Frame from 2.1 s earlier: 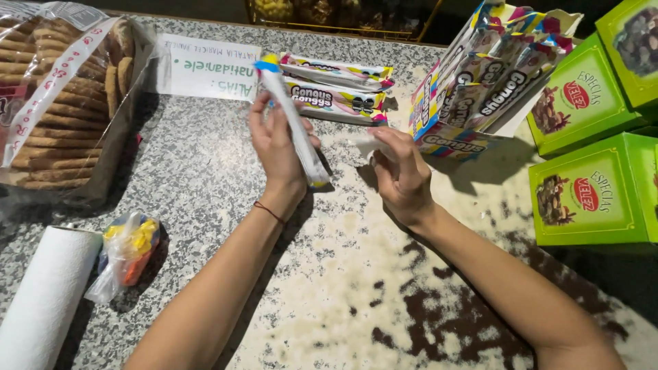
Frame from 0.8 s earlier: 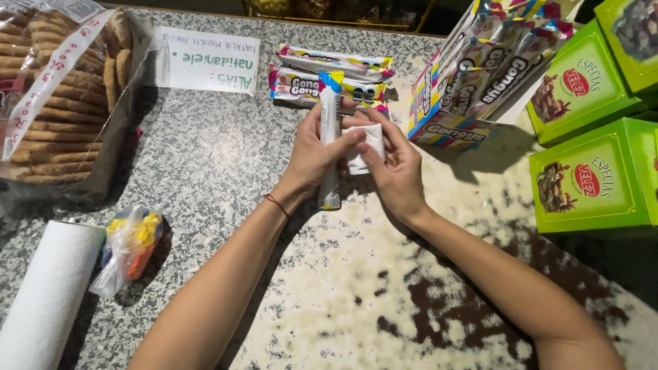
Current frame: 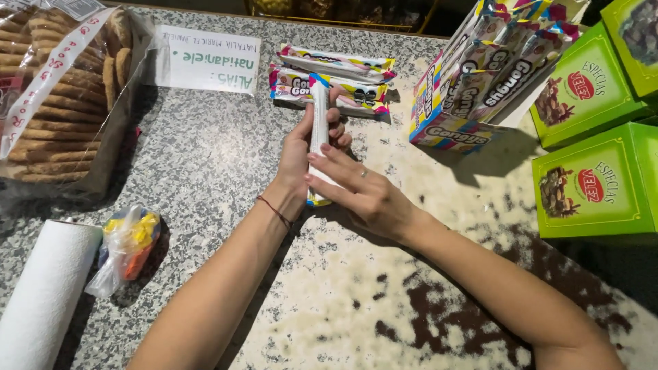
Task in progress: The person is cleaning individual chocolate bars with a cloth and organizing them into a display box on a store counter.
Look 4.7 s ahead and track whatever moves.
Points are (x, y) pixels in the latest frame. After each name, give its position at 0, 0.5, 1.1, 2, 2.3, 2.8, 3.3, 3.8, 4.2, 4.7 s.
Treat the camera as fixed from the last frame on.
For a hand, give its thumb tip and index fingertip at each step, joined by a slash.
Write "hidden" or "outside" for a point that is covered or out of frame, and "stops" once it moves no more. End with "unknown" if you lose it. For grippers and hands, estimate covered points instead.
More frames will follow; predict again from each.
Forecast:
Gongys candy bar: (320, 140) (325, 140) (323, 128) (335, 121) (345, 122) (351, 132) (350, 156) (369, 170) (373, 179) (377, 183)
folded white paper towel: (327, 180) (327, 161) (321, 179) (336, 144) (347, 129) (347, 133) (352, 132) (371, 118) (365, 128) (378, 129)
left hand: (313, 102)/(341, 88) (319, 111)/(344, 100) (313, 111)/(341, 99) (329, 113)/(340, 99) (313, 104)/(354, 101) (318, 109)/(369, 116) (341, 125)/(366, 126) (356, 129)/(378, 134) (374, 146)/(380, 119) (375, 156)/(378, 124)
right hand: (326, 194)/(303, 184) (332, 184)/(308, 161) (321, 191)/(305, 169) (340, 174)/(321, 162) (348, 157)/(332, 139) (346, 162)/(334, 144) (360, 148)/(343, 133) (373, 136)/(367, 115) (369, 140)/(357, 125) (397, 132)/(373, 117)

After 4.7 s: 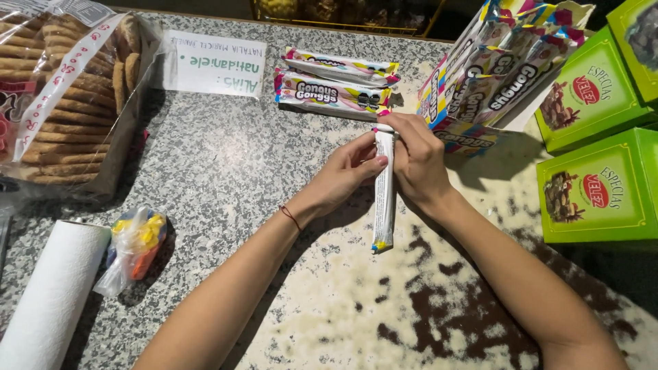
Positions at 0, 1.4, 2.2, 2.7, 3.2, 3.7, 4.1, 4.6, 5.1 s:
Gongys candy bar: (383, 186) (306, 90) (328, 105) (357, 104) (376, 92) (369, 104) (377, 115) (380, 137) (391, 172)
folded white paper towel: (385, 132) (371, 137) (355, 172) (365, 142) (372, 131) (382, 137) (371, 135) (374, 136) (379, 141)
left hand: (381, 159)/(384, 127) (330, 109)/(343, 111) (335, 116)/(351, 108) (354, 130)/(362, 108) (359, 130)/(372, 120) (378, 155)/(373, 108) (377, 170)/(380, 118) (378, 172)/(385, 131) (382, 167)/(389, 150)
right hand: (404, 135)/(380, 120) (371, 144)/(362, 132) (355, 203)/(340, 196) (368, 173)/(349, 165) (380, 159)/(356, 146) (393, 146)/(371, 134) (376, 160)/(357, 150) (385, 156)/(366, 143) (385, 165)/(372, 143)

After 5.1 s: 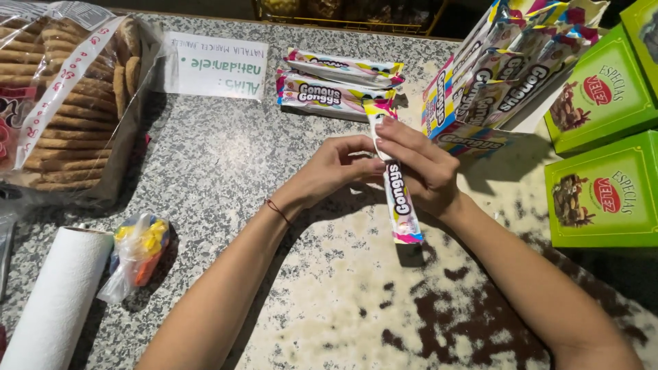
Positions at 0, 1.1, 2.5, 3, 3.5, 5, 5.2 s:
Gongys candy bar: (394, 173) (386, 187) (368, 131) (594, 93) (615, 65) (535, 105) (532, 105)
folded white paper towel: (381, 141) (372, 145) (407, 165) (628, 145) (650, 83) (648, 104) (617, 100)
left hand: (385, 167)/(392, 150) (387, 179)/(387, 124) (345, 131)/(332, 105) (350, 142)/(362, 93) (350, 137)/(361, 97) (352, 137)/(364, 101) (352, 138)/(364, 101)
right hand: (388, 166)/(374, 143) (388, 166)/(371, 142) (370, 167)/(381, 140) (640, 126)/(653, 113) (650, 45)/(631, 62) (583, 103)/(625, 54) (562, 101)/(584, 69)

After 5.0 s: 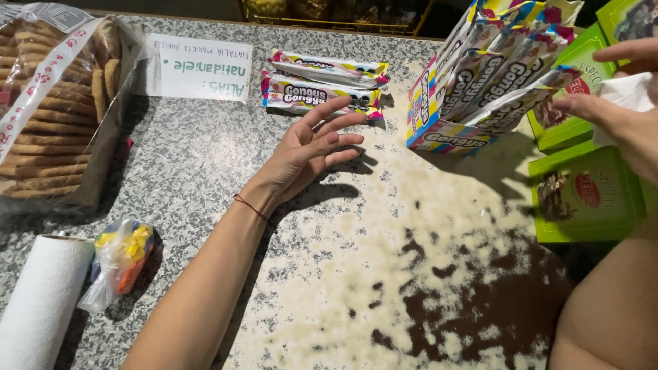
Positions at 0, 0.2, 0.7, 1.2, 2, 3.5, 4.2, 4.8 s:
folded white paper towel: (624, 101) (595, 97) (542, 79) (556, 60) (369, 139) (341, 152) (317, 177) (326, 160)
Gongys candy bar: (322, 94) (322, 94) (322, 94) (322, 94) (322, 94) (319, 112) (322, 113) (339, 124)
left hand: (337, 138)/(349, 102) (337, 138)/(349, 102) (336, 137)/(349, 102) (327, 123)/(340, 98) (325, 116)/(324, 97) (309, 106)/(338, 96) (313, 113)/(343, 101) (330, 118)/(345, 101)
right hand: (563, 101)/(601, 52) (542, 99)/(562, 67) (516, 61)/(529, 52) (540, 62)/(558, 8) (371, 142)/(375, 136) (348, 167)/(329, 156) (332, 191)/(309, 181) (340, 176)/(316, 163)

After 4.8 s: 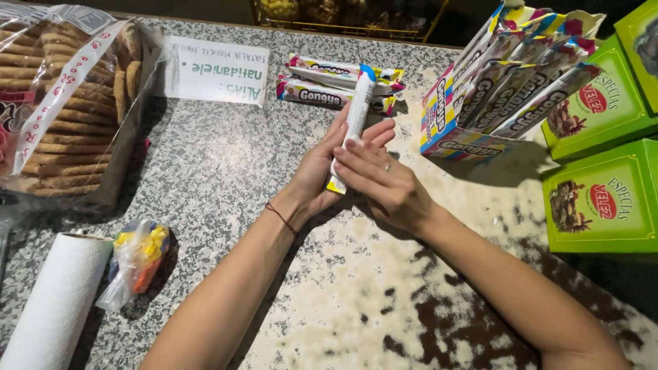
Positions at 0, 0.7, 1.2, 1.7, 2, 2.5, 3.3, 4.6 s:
folded white paper towel: (341, 165) (365, 143) (372, 139) (368, 143) (370, 144) (376, 138) (365, 160) hidden
Gongys candy bar: (353, 129) (363, 167) (366, 185) (370, 199) (370, 200) (366, 197) (330, 149) (321, 107)
left hand: (344, 123)/(359, 107) (343, 118)/(380, 128) (354, 124)/(383, 127) (379, 155)/(381, 131) (377, 167)/(381, 148) (382, 160)/(383, 126) (311, 106)/(298, 78) (351, 123)/(367, 110)
right hand: (355, 182)/(331, 168) (377, 161)/(358, 143) (378, 162)/(365, 133) (383, 150)/(364, 131) (380, 156)/(363, 134) (393, 146)/(369, 128) (328, 208)/(343, 151) (366, 153)/(360, 162)

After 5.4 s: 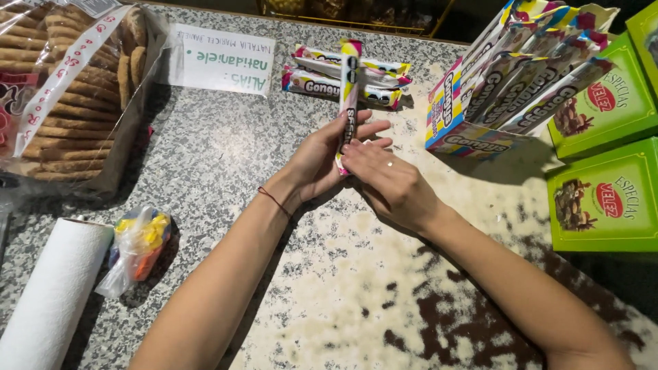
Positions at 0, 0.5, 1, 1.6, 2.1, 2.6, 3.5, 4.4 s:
folded white paper towel: hidden (336, 187) (363, 140) (377, 133) (367, 137) (376, 130) hidden hidden
Gongys candy bar: (349, 109) (351, 112) (359, 110) (363, 135) (356, 162) (358, 183) (371, 189) (356, 132)
left hand: (349, 115)/(372, 116) (344, 111)/(374, 109) (352, 123)/(373, 117) (354, 119)/(373, 127) (361, 125)/(374, 121) (374, 137)/(388, 119) (383, 161)/(393, 127) (327, 119)/(313, 92)
right hand: (354, 178)/(340, 159) (351, 199)/(330, 187) (363, 173)/(340, 163) (369, 168)/(351, 154) (365, 168)/(349, 153) (376, 161)/(370, 133) (395, 136)/(385, 120) (419, 133)/(385, 136)

